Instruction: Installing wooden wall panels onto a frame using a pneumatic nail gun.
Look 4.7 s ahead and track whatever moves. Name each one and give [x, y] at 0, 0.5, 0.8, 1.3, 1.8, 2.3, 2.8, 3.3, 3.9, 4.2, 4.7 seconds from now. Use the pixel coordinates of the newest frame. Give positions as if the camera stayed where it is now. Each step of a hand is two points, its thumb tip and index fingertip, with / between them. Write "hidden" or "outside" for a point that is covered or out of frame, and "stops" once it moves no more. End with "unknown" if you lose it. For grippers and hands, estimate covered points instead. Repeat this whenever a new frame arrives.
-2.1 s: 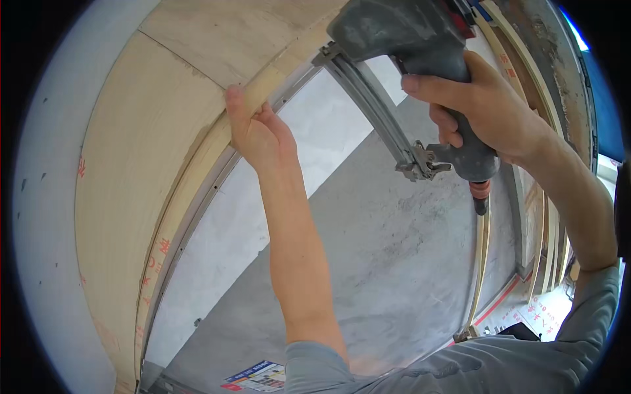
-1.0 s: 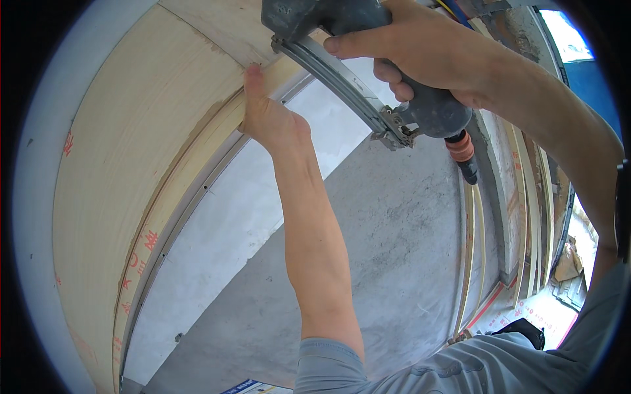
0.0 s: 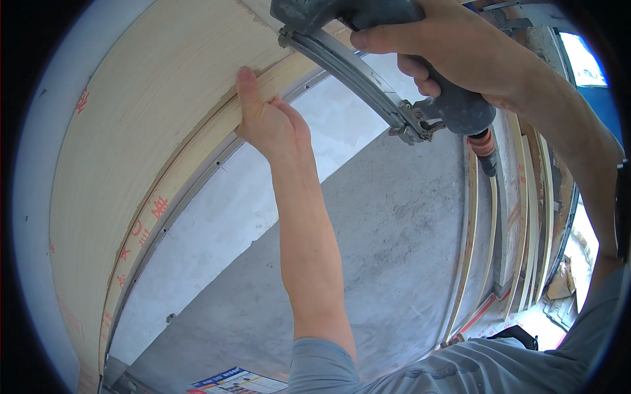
gray pneumatic nail gun: [385, 16] [374, 20] [393, 28] [506, 135] [494, 163] [488, 172] [485, 173] [484, 175] [484, 170] [482, 162] [490, 136]
left hand: [246, 69]/[231, 74] [247, 70]/[229, 73] [248, 70]/[230, 73] [289, 65]/[283, 43] [224, 103]/[219, 70] [186, 147]/[183, 102] [272, 55]/[272, 34] [304, 33]/[298, 13] [281, 48]/[285, 19] [328, 52]/[330, 16] [323, 59]/[322, 12]
right hand: [360, 42]/[386, 58] [358, 55]/[380, 70] [367, 69]/[396, 81] [491, 149]/[490, 161] [483, 175]/[482, 183] [478, 183]/[479, 193] [474, 185]/[475, 196] [473, 187]/[476, 200] [472, 182]/[478, 194] [472, 175]/[475, 183] [474, 158]/[479, 168]

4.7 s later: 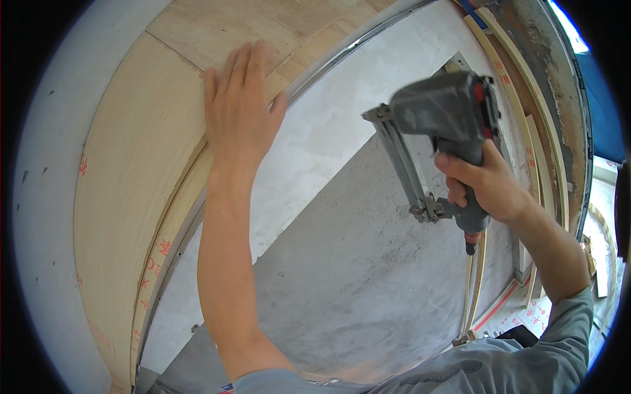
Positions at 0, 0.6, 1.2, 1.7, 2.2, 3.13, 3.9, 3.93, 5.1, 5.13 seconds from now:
gray pneumatic nail gun: [454, 134] [351, 77] [343, 37] [318, 37] [298, 41] [281, 59] [385, 114] [409, 126] [461, 174] [461, 176]
left hand: [277, 88]/[262, 46] [254, 103]/[240, 69] [270, 110]/[251, 76] [216, 100]/[219, 96] [219, 101]/[225, 101] [208, 116]/[209, 118] [237, 122]/[236, 118] [263, 132]/[255, 123] [194, 148]/[195, 125] [191, 153]/[191, 129]
right hand: [434, 162]/[445, 170] [333, 107]/[359, 117] [318, 61]/[345, 78] [292, 73]/[329, 72] [278, 84]/[317, 82] [259, 104]/[298, 100] [367, 146]/[385, 147] [390, 159]/[405, 161] [456, 184]/[457, 194] [454, 186]/[455, 196]

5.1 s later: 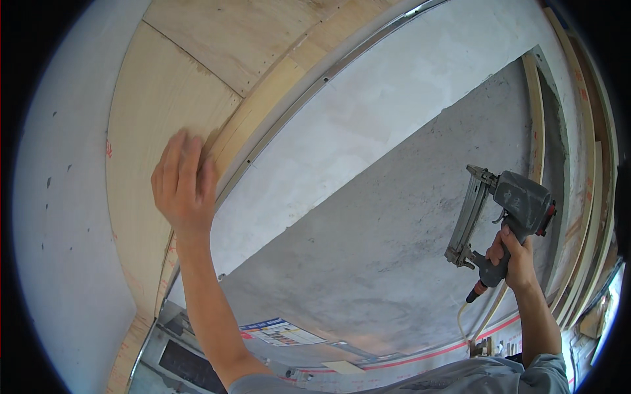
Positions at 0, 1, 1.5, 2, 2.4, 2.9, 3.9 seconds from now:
gray pneumatic nail gun: [515, 215] [474, 148] [408, 140] [381, 143] [379, 147] [383, 146] [384, 149]
left hand: [203, 157]/[197, 136] [278, 100]/[287, 71] [260, 122]/[240, 75] [247, 126]/[213, 61] [238, 123]/[216, 58] [237, 122]/[220, 57] [244, 124]/[214, 67]
right hand: [504, 225]/[501, 235] [451, 170]/[450, 171] [394, 167]/[391, 178] [377, 163]/[357, 157] [377, 166]/[356, 155] [378, 165]/[359, 157] [379, 172]/[356, 152]

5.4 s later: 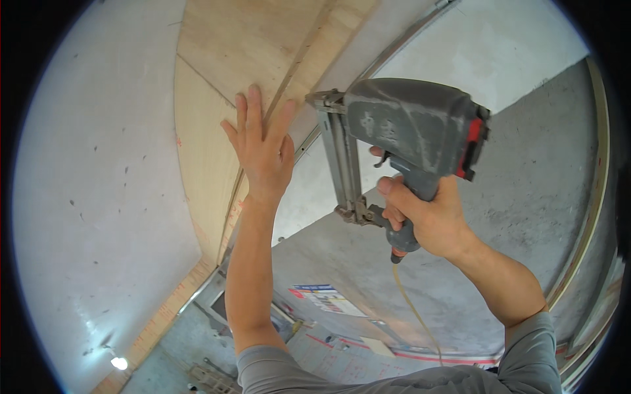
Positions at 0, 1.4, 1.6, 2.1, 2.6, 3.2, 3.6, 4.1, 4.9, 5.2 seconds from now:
gray pneumatic nail gun: [409, 158] [428, 126] [425, 125] [441, 159] [400, 162] [389, 159] stops
left hand: [279, 134]/[296, 102] [319, 83]/[321, 72] [317, 87]/[321, 87] [306, 131]/[293, 103] [281, 124]/[287, 92] [281, 125]/[249, 89] [281, 125]/[237, 88] [283, 126]/[235, 90] [275, 143]/[235, 116] [286, 194]/[259, 179]
right hand: [379, 186]/[375, 173] [422, 163]/[415, 147] [417, 162]/[412, 146] [412, 181]/[420, 187] [372, 187]/[360, 164] [362, 185]/[351, 169] [361, 186]/[348, 170] [361, 185]/[347, 173] [363, 188]/[349, 165] [363, 188]/[349, 162]

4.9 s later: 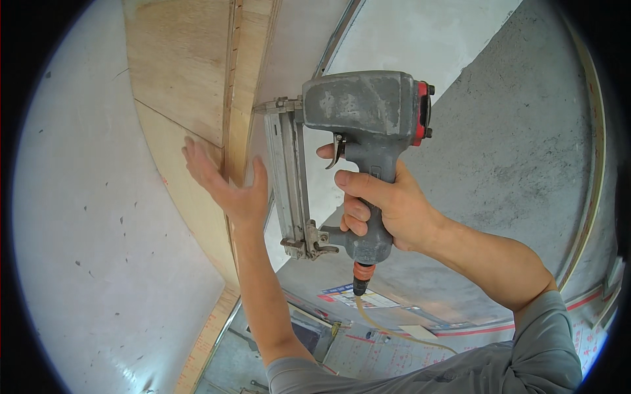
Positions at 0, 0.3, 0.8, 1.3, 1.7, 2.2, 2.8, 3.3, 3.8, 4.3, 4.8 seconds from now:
gray pneumatic nail gun: [365, 144] [365, 142] [366, 144] [360, 148] [364, 148] [478, 194] [582, 241] [585, 272] [600, 281] [597, 288] [602, 296]
left hand: [249, 158]/[199, 143] [277, 205]/[245, 197] [317, 231]/[302, 219] [317, 230]/[312, 217] [301, 211]/[296, 201] [247, 117]/[260, 95] [280, 121]/[283, 109] [267, 83]/[276, 77] [262, 85]/[272, 79] [311, 94]/[308, 83] [297, 99]/[245, 77]
right hand: [339, 180]/[321, 159] [340, 180]/[321, 157] [338, 179]/[321, 160] [333, 184]/[318, 166] [335, 182]/[328, 172] [437, 225]/[435, 209] [551, 253]/[556, 245] [564, 274]/[568, 278] [583, 281]/[585, 284] [580, 285]/[581, 291] [586, 294]/[587, 300]

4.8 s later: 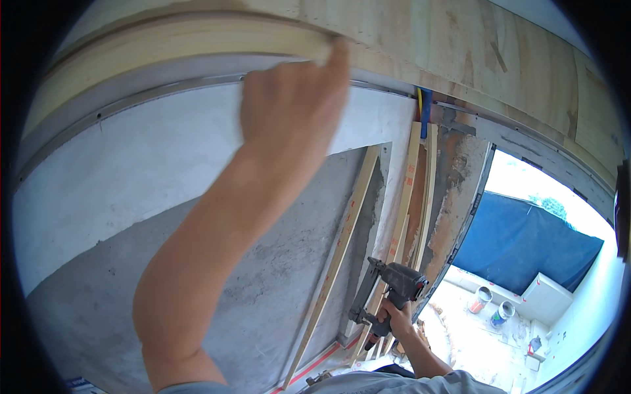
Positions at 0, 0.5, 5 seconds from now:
gray pneumatic nail gun: [396, 293] [388, 297] outside
left hand: [307, 90]/[329, 42] [372, 103]/[397, 63] unknown
right hand: [381, 300]/[385, 302] [375, 305]/[378, 307] outside

